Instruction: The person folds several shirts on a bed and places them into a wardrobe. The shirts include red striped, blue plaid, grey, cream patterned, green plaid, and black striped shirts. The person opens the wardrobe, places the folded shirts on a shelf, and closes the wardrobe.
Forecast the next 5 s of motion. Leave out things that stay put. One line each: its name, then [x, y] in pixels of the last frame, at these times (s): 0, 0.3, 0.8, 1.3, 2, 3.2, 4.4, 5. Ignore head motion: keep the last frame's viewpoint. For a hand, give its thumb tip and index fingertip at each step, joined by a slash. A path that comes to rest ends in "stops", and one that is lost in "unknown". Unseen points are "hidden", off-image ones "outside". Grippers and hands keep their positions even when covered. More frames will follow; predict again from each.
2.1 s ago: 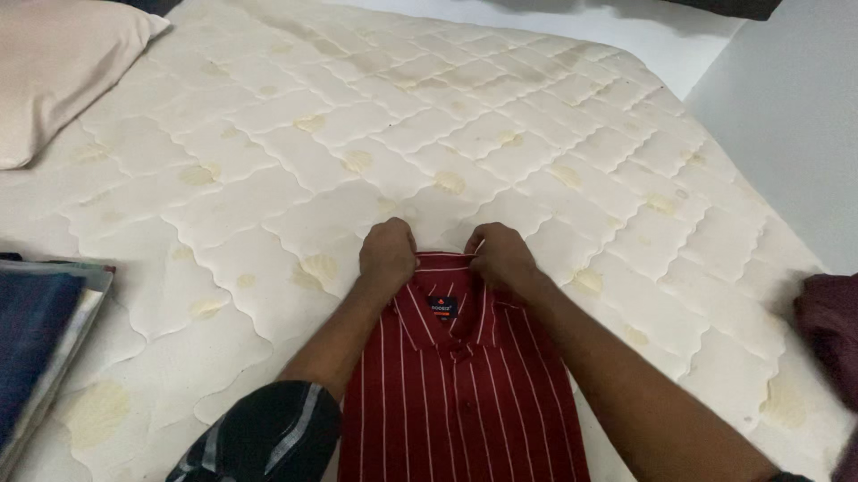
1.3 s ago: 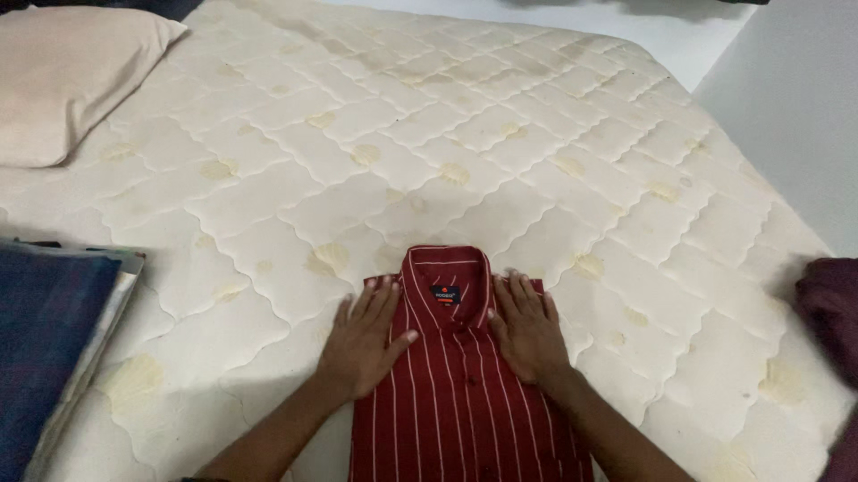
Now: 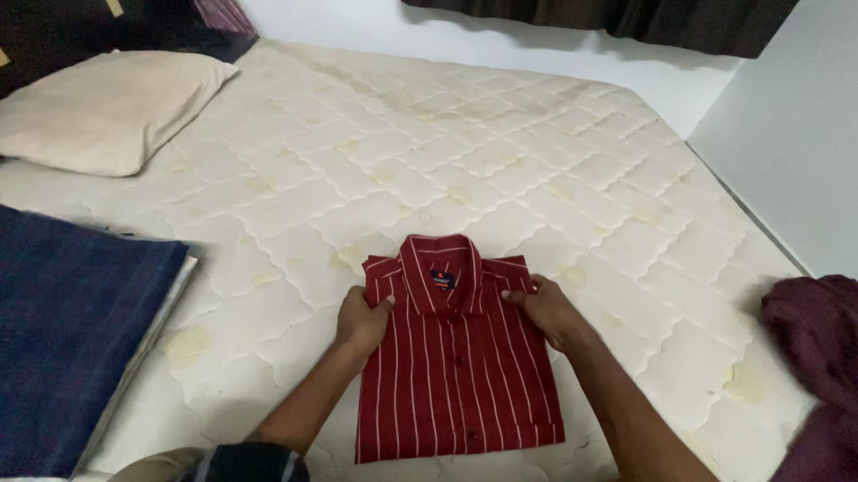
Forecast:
red striped shirt: [454, 351] [346, 294] [25, 352] outside outside outside outside hidden
left hand: [393, 294]/[380, 294] [262, 282]/[256, 279] outside [55, 431]/outside unknown
right hand: [505, 294]/[515, 281] [426, 205]/[442, 166] [102, 171]/[76, 93] outside unknown

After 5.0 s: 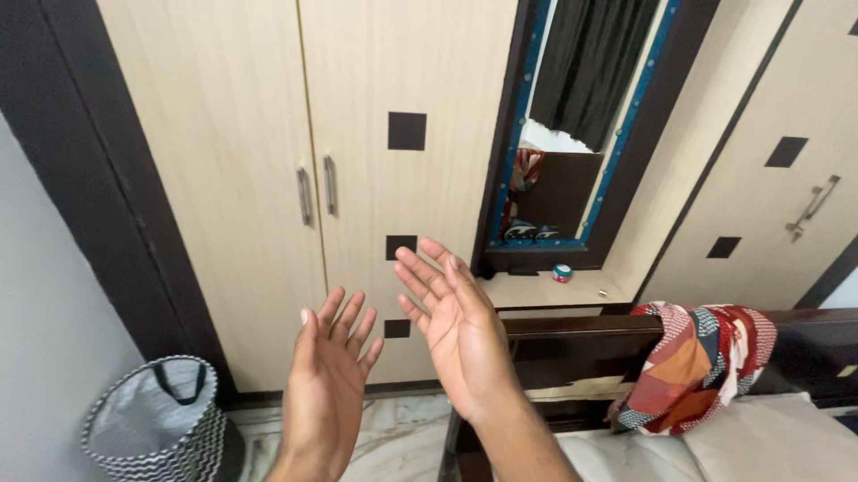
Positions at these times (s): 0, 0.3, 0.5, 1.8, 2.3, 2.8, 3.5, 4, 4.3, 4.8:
plain light wood wardrobe door: [228, 187] [228, 187] [228, 187] [228, 187] [195, 26] [197, 67] [192, 51] [193, 45] [211, 70] [222, 76]
light wood wardrobe door with black squares: [399, 187] [399, 187] [399, 187] [399, 187] [440, 126] [433, 151] [422, 137] [430, 137] [439, 141] [475, 147]
left hand: [304, 311]/[344, 287] [286, 234]/[316, 223] [300, 212]/[312, 205] [302, 154]/[284, 146] [292, 142]/[289, 151] [299, 155]/[297, 162] [285, 153]/[282, 157] [276, 161]/[280, 172] [273, 166]/[276, 175] [271, 176]/[276, 181]
right hand: [457, 257]/[422, 241] [411, 196]/[394, 186] [391, 176]/[379, 168] [312, 137]/[318, 131] [312, 127]/[313, 133] [326, 136]/[319, 154] [335, 163]/[333, 186] [346, 159]/[343, 180] [362, 156]/[363, 178] [423, 176]/[419, 200]

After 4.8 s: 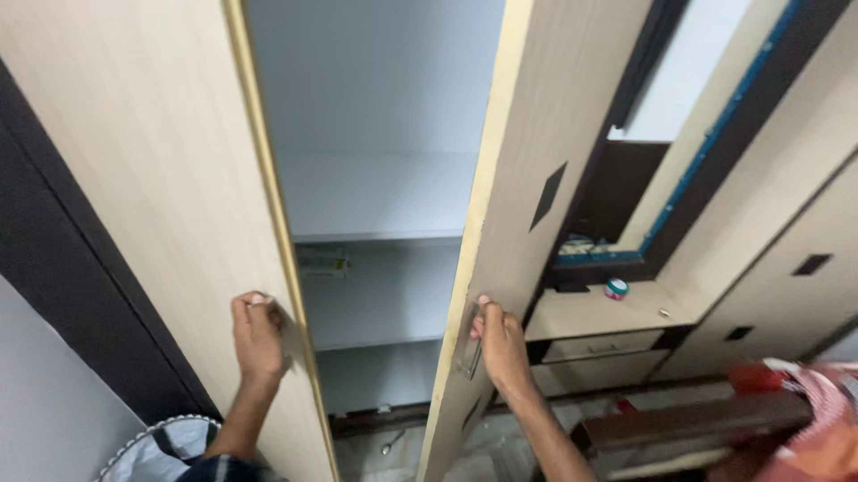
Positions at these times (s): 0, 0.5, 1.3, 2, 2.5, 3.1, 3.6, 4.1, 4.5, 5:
plain light wood wardrobe door: [168, 221] [170, 206] [219, 163] [218, 173] [198, 168] [330, 414] stops
light wood wardrobe door with black squares: [530, 214] [551, 220] [585, 219] [634, 234] [609, 252] [521, 443] stops
left hand: [259, 299]/[267, 301] [342, 276]/[343, 231] [308, 253]/[315, 229] [323, 262]/[328, 229] [297, 269]/[296, 253] [738, 473]/[711, 435] outside outside outside outside
right hand: [488, 298]/[483, 331] [461, 242]/[531, 203] [510, 290]/[533, 278] [572, 310]/[600, 304] [584, 325]/[607, 302] outside/[808, 444] outside outside outside outside

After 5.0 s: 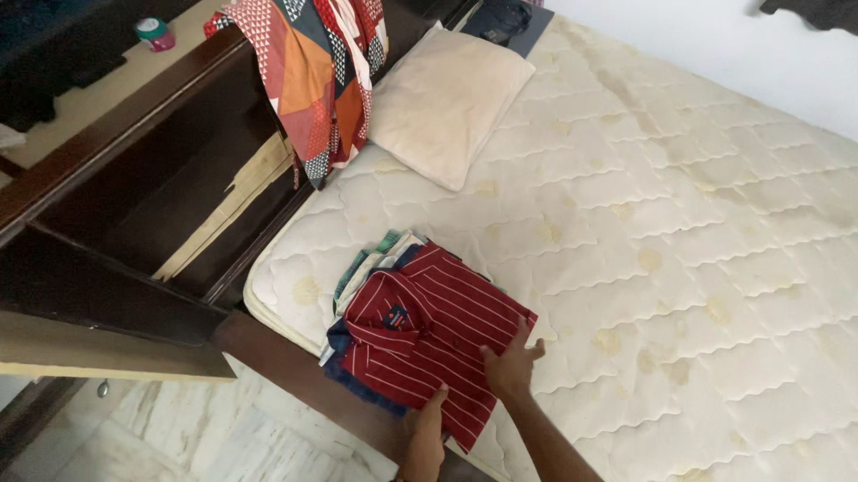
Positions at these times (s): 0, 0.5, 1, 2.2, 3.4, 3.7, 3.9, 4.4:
red striped shirt: [436, 341] [455, 340] [251, 456] hidden outside outside outside outside
left hand: [443, 386]/[421, 408] [445, 357]/[427, 355] outside/[18, 479] unknown
right hand: [486, 347]/[527, 318] [489, 363]/[467, 353] [352, 309]/[306, 282] unknown

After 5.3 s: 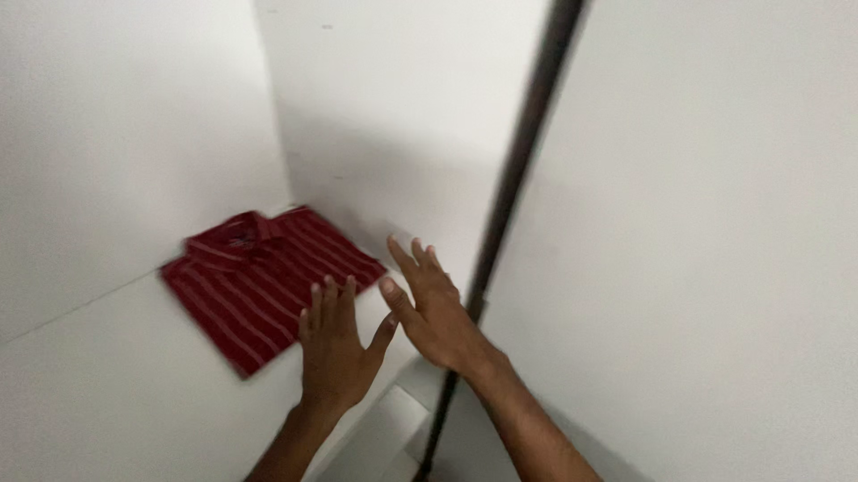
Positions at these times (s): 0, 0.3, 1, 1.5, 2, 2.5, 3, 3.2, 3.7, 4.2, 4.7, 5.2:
left hand: [395, 318]/[347, 276] [513, 362]/[456, 311] unknown
right hand: [385, 283]/[395, 241] [554, 359]/[529, 290] unknown

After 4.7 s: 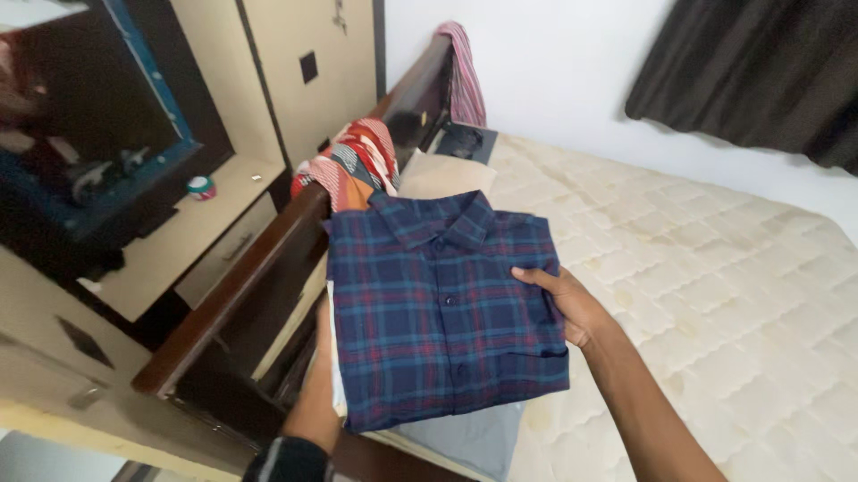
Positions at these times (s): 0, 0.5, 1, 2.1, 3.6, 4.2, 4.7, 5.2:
blue plaid and cream shirt bundle: [445, 311] [361, 364] outside outside outside outside outside outside
left hand: [339, 282]/[368, 279] [260, 362]/[213, 296] outside outside outside outside outside outside
right hand: [517, 272]/[505, 263] [471, 308]/[474, 266] outside/[195, 357] outside outside outside outside outside

